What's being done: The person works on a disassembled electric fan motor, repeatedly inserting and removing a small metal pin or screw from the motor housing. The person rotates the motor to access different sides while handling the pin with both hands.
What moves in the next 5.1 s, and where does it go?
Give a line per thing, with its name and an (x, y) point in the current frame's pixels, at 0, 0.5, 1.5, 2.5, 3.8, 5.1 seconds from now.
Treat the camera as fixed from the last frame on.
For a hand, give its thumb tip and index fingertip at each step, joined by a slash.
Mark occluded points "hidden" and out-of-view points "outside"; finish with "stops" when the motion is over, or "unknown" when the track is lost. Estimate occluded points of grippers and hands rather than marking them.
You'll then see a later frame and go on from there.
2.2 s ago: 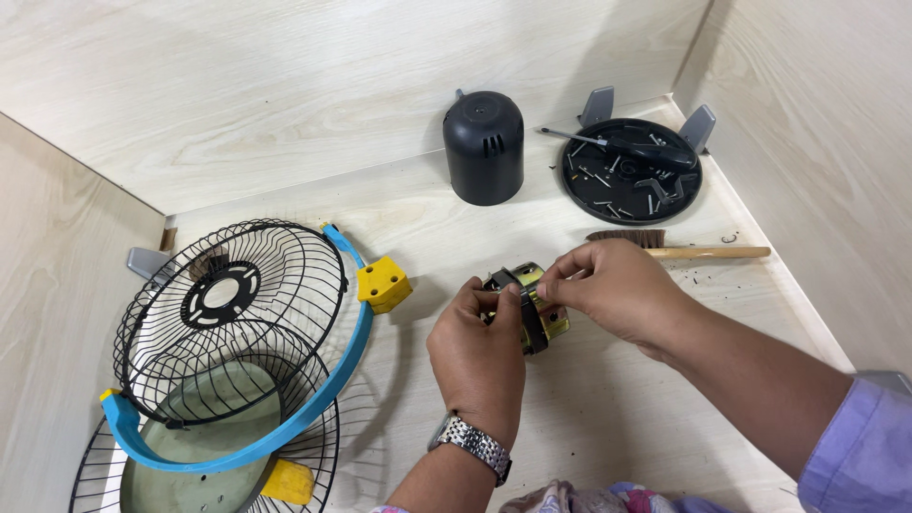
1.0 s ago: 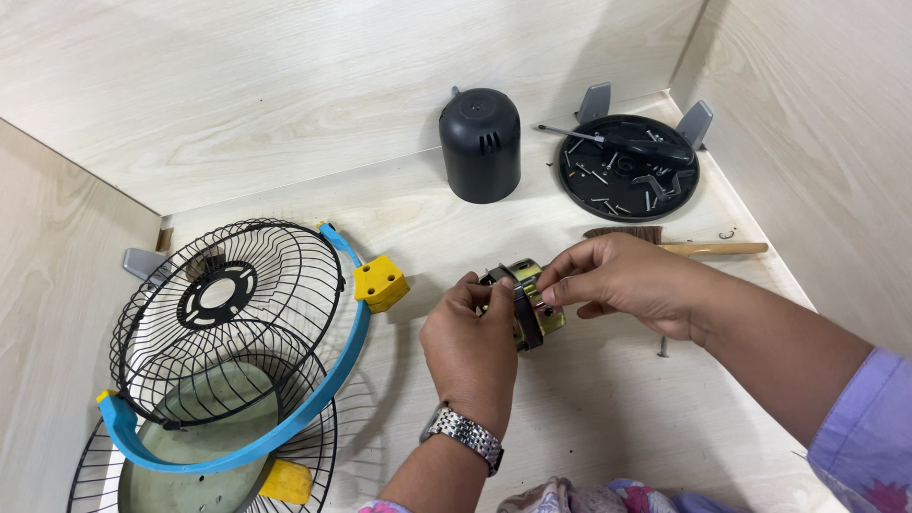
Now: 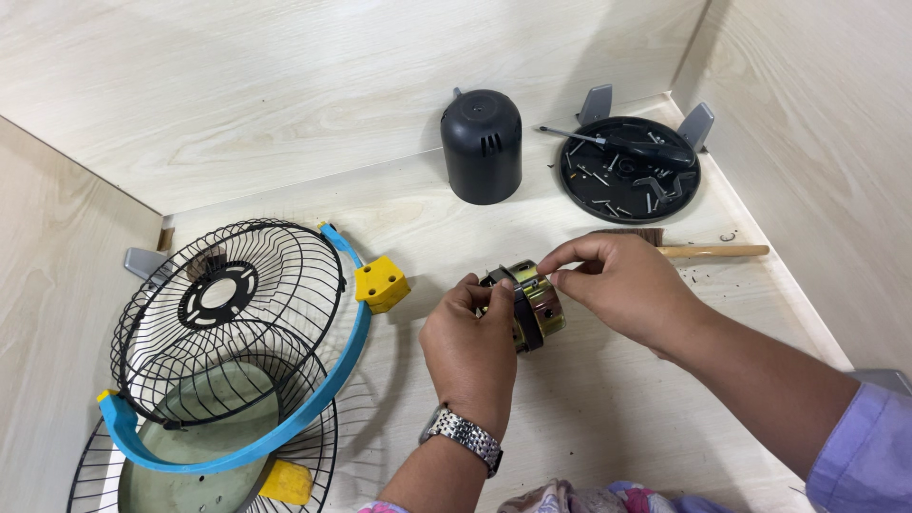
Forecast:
brass and black fan motor: (524, 305) (526, 307) (554, 300) (538, 299) (531, 296) (528, 296)
small metal screw: (534, 282) (534, 292) hidden (514, 286) (528, 279) (530, 280)
left hand: (504, 286)/(500, 306) (506, 289)/(503, 309) (551, 295)/(535, 314) (530, 297)/(518, 310) (526, 285)/(501, 273) (517, 285)/(495, 273)
right hand: (549, 282)/(543, 278) (542, 299)/(541, 291) (596, 300)/(568, 282) (566, 269)/(566, 282) (545, 277)/(544, 273) (542, 283)/(539, 280)

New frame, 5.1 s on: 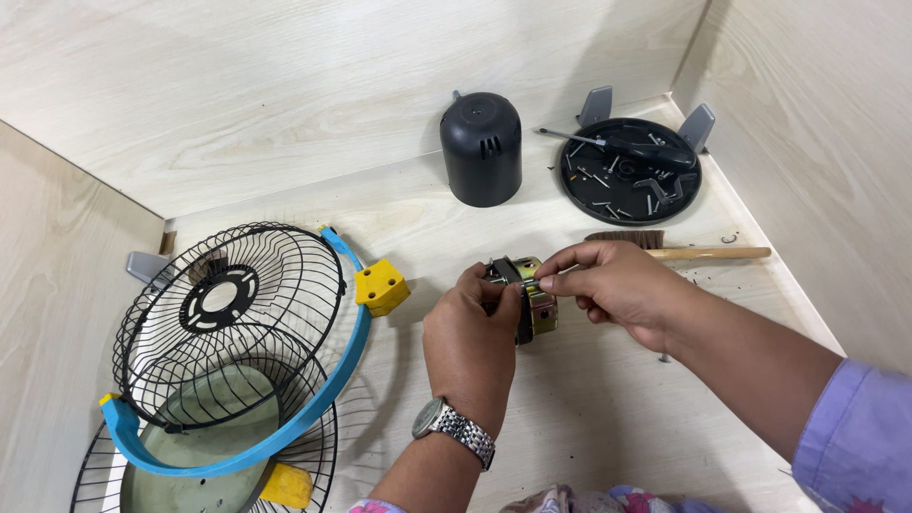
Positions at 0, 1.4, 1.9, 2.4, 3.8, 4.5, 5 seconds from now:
right hand: (540, 285)/(538, 282) (534, 279)/(544, 282) (539, 273)/(548, 289) (540, 285)/(551, 283) (541, 276)/(542, 275) (538, 269)/(541, 272) (528, 262)/(543, 277)

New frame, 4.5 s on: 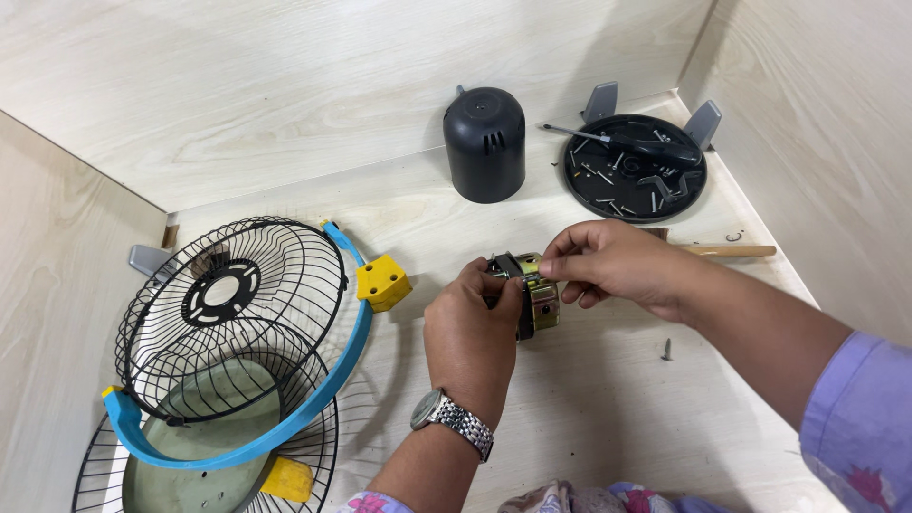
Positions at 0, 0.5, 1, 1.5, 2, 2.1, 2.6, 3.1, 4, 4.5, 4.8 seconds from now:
right hand: (541, 266)/(544, 270) (531, 259)/(546, 274) (540, 228)/(547, 270) (532, 266)/(548, 278) (538, 252)/(556, 279) (536, 256)/(552, 279) (540, 246)/(557, 281) (538, 259)/(554, 285) (533, 247)/(558, 285) (537, 263)/(555, 288) (535, 255)/(554, 285)

